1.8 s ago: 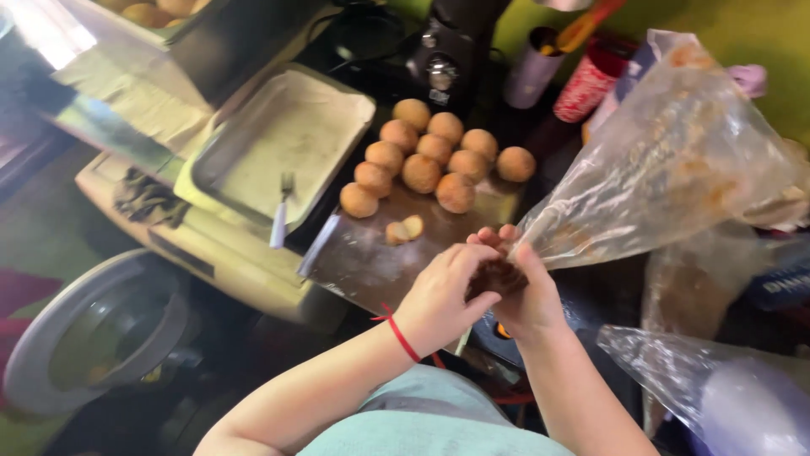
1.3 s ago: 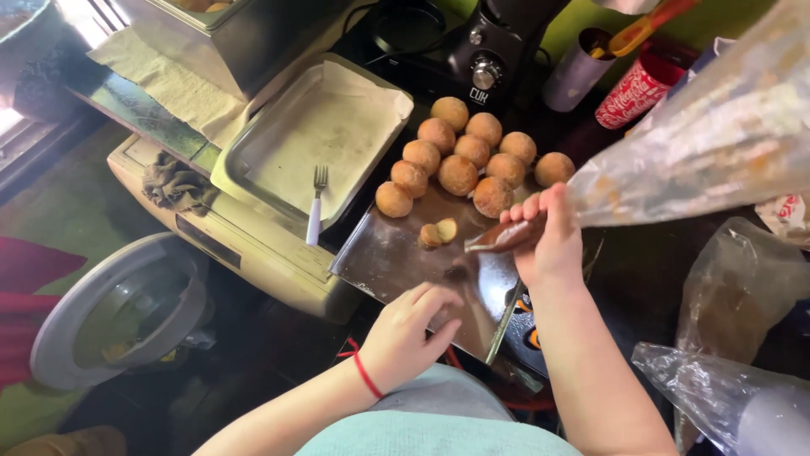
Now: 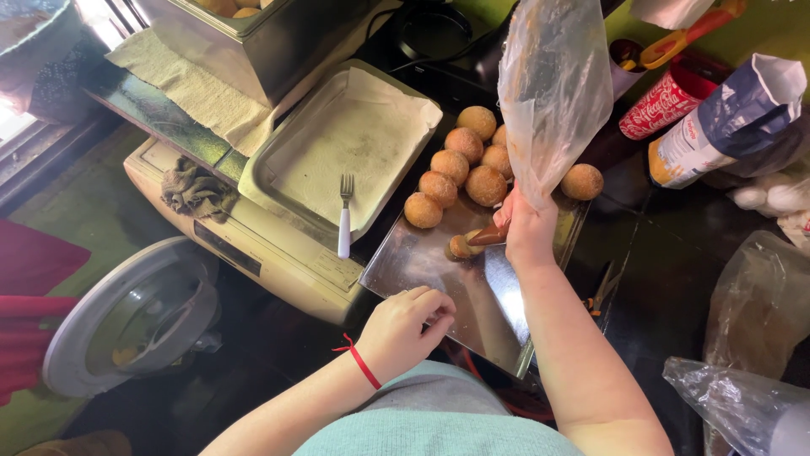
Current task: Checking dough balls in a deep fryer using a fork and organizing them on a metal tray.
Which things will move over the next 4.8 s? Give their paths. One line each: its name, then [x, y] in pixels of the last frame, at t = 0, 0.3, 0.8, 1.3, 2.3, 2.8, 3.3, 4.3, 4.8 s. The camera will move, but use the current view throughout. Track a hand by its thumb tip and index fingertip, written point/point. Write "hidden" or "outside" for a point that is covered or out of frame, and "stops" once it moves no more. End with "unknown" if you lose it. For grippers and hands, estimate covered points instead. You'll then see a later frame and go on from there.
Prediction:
clear piping bag with brown filling: [544, 133] [534, 132] [533, 131] [540, 127] [513, 145] [679, 180] [671, 215] [656, 280] [656, 280]
left hand: [446, 316]/[446, 316] [446, 303]/[444, 299] [444, 277]/[442, 271] [454, 254]/[458, 241] [482, 241]/[477, 238] [487, 267]/[482, 240] [477, 236]/[463, 240] [449, 257]/[479, 228] [457, 266]/[472, 236]
right hand: [517, 177]/[516, 204] [518, 176]/[507, 202] [518, 181]/[510, 200] [524, 180]/[517, 194] [520, 198]/[510, 221] [608, 212]/[600, 236] unknown

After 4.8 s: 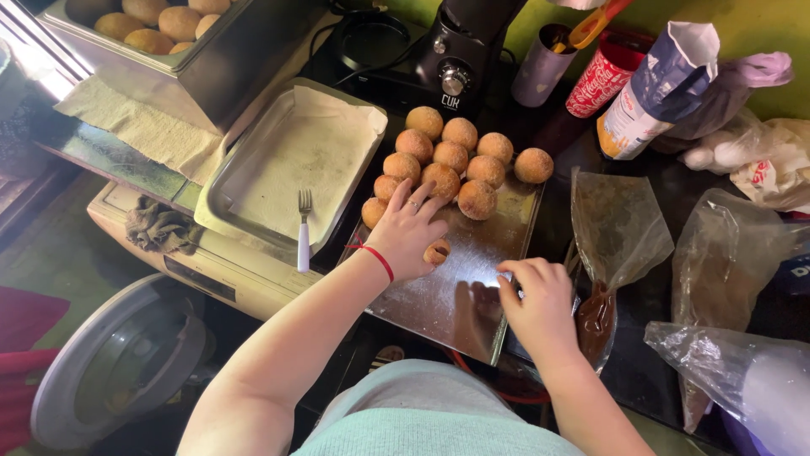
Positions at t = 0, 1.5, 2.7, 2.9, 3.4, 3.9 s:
small split fried dough ball: [437, 252] [463, 252] [446, 261] stops
left hand: [429, 264]/[439, 232] [465, 268]/[456, 241] [445, 269]/[441, 248] [446, 273]/[442, 250] [434, 249]/[427, 246] [431, 262]/[431, 247]
right hand: [501, 281]/[501, 270] [469, 266]/[473, 245] [552, 270]/[552, 269] [531, 278]/[532, 276] [480, 307]/[476, 302] [577, 323]/[534, 297]

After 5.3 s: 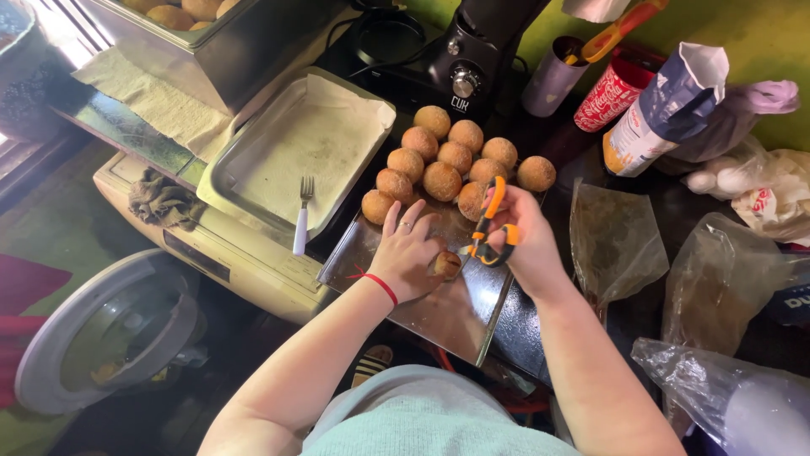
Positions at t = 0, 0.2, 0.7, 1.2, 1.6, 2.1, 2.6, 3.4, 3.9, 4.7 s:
small split fried dough ball: [445, 265] [445, 265] [439, 265] [438, 270] [432, 270] [433, 269] [433, 268] [439, 253] [424, 236] [420, 247]
small cut piece of filled dough: hidden hidden hidden hidden [441, 269] [441, 269] [445, 269] [470, 255] [483, 238] hidden
orange and black scissors: [487, 233] [479, 234] [478, 232] [485, 236] [528, 245] [459, 317] [452, 315] stops
left hand: [442, 278]/[442, 249] [441, 281]/[441, 252] [442, 275]/[442, 254] [435, 277]/[435, 259] [427, 278]/[425, 256] [424, 270]/[423, 259] [423, 273]/[425, 256] [428, 262]/[422, 244] [416, 245]/[414, 226] [436, 257]/[429, 234]
right hand: [492, 237]/[491, 191] [470, 236]/[484, 195] [465, 218]/[476, 206] [492, 203]/[488, 213] [534, 233]/[539, 221] [454, 350]/[447, 332] [440, 286]/[446, 261] [472, 259]/[472, 250] [488, 241]/[484, 236] [456, 331]/[458, 345]

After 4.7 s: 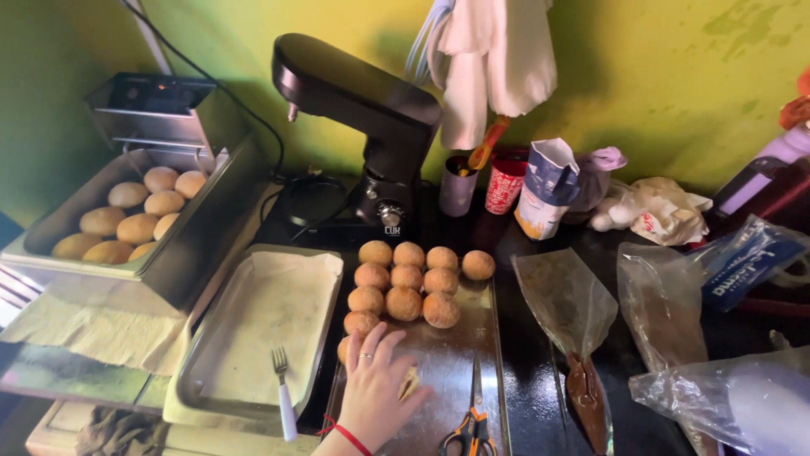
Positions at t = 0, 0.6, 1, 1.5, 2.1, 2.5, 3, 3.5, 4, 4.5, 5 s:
left hand: [429, 390]/[413, 370] [418, 369]/[415, 342] [425, 361]/[414, 360] [428, 393]/[415, 385] outside outside outside outside outside [113, 450]/[75, 435] [97, 428]/[65, 454]
right hand: [476, 454]/outside [480, 373]/[482, 375] [450, 352]/[457, 348] [459, 376]/[460, 359] [436, 417]/[428, 397] outside outside outside/[108, 445] [144, 449]/[129, 451] outside [236, 416]/[261, 387]

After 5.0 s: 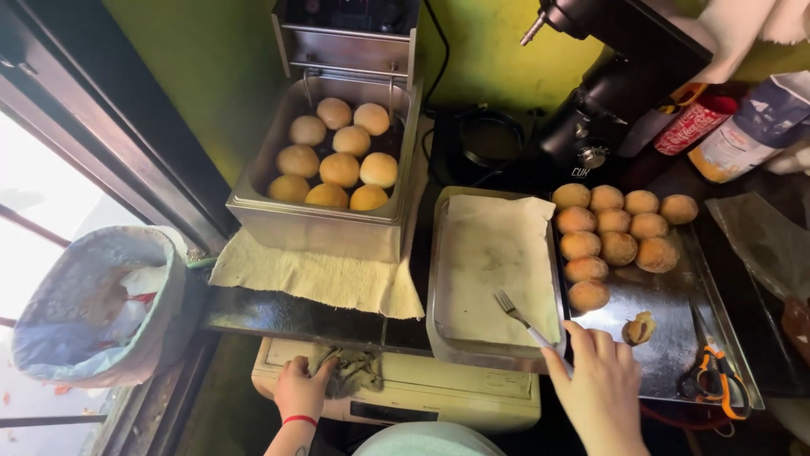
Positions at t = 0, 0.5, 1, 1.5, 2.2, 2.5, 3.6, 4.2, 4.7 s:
fork with white handle: [532, 329] [529, 330] [564, 296] [413, 137] [375, 128] [385, 97] [391, 118] [392, 119] [357, 133]
round dough ball: [371, 119] [371, 119] [371, 119] [371, 119] [371, 119] [355, 115] stops
round dough ball: [378, 170] [378, 170] [378, 170] [378, 170] [378, 170] [378, 170] [378, 170] [356, 166] [322, 144]
left hand: [333, 358]/[311, 380] [316, 368]/[309, 361] [292, 371]/[298, 365] [275, 342]/[274, 343] [303, 282]/[287, 271] stops
right hand: [546, 351]/[567, 324] [541, 358]/[561, 332] [582, 301]/[582, 296] [436, 149]/[426, 137] [378, 120]/[373, 123] [386, 95]/[384, 92] [396, 95]/[394, 100] [394, 103]/[392, 106] [358, 116]/[357, 124]

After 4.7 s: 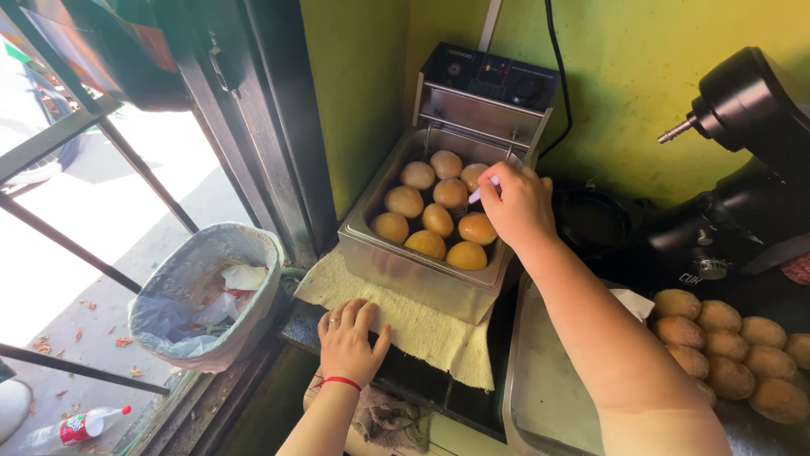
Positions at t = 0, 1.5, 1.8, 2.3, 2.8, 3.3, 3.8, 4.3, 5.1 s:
fork with white handle: [477, 195] [479, 149] [466, 166] [450, 154] [451, 172] [446, 189] [450, 191] [428, 216] [460, 225]
right hand: [489, 183]/[485, 189] [491, 140]/[487, 147] [482, 157]/[473, 164] [467, 148]/[462, 149] [467, 160]/[459, 168] [461, 177]/[454, 181] [467, 182]/[460, 185] [443, 201]/[438, 206] [472, 213]/[473, 215]

